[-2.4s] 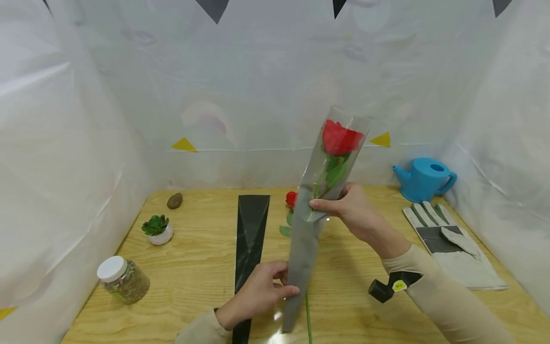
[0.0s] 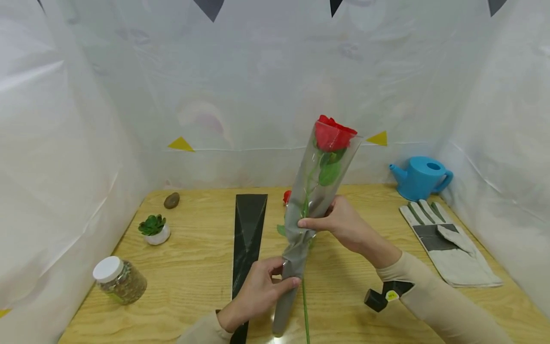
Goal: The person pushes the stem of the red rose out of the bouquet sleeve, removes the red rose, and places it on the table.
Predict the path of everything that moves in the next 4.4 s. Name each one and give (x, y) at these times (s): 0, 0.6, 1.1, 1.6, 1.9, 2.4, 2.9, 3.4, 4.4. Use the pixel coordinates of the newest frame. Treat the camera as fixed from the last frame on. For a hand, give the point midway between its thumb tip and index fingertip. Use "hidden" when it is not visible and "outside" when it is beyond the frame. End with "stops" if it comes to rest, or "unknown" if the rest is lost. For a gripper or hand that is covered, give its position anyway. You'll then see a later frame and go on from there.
long-stemmed red rose: (312, 179) (314, 179) (323, 174) (324, 173) (323, 175) (317, 174) (311, 176) (306, 174) (306, 173)
left hand: (303, 274) (304, 265) (303, 275) (299, 287) (298, 284) (301, 272) (304, 276) (305, 277) (303, 271)
right hand: (303, 212) (305, 206) (314, 196) (317, 193) (316, 197) (311, 198) (306, 203) (300, 214) (298, 222)

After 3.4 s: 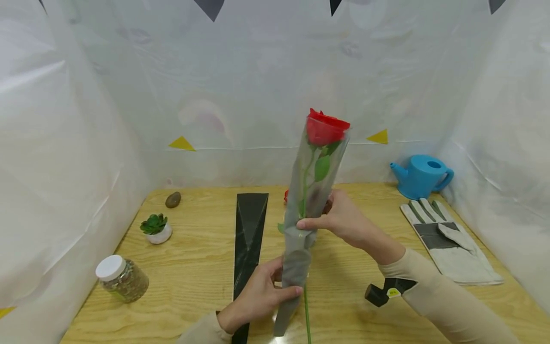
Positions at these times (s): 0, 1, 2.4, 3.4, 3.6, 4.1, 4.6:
long-stemmed red rose: (307, 173) (306, 172) (320, 162) (326, 180) (327, 180) (328, 180) (323, 177)
grey translucent bouquet sleeve: (302, 226) (301, 232) (306, 229) (302, 240) (302, 240) (305, 242) (306, 243)
right hand: (301, 213) (298, 220) (309, 208) (321, 184) (321, 185) (323, 187) (316, 195)

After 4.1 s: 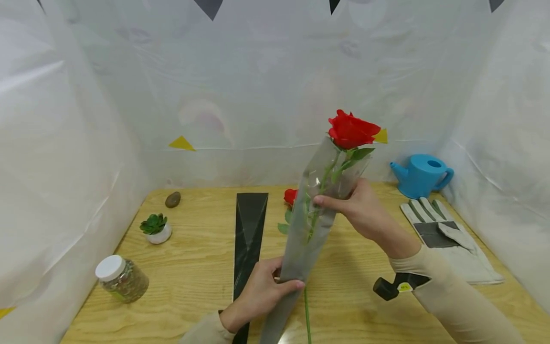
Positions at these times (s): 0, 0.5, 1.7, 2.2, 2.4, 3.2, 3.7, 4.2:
long-stemmed red rose: (327, 180) (322, 177) (323, 175) (328, 172) (332, 168) (339, 169) (332, 177) (326, 179)
left hand: (307, 275) (308, 273) (307, 272) (308, 275) (308, 275) (298, 281) (303, 259) (300, 264)
right hand: (322, 187) (316, 195) (313, 202) (319, 198) (320, 194) (323, 196) (316, 204) (364, 153)

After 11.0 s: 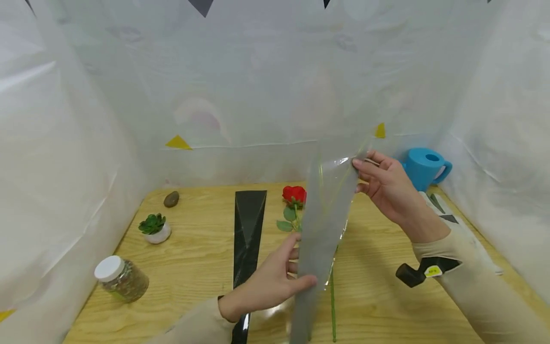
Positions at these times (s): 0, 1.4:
grey translucent bouquet sleeve: (321, 234) (368, 254)
left hand: (320, 256) (367, 284)
right hand: (356, 163) (367, 197)

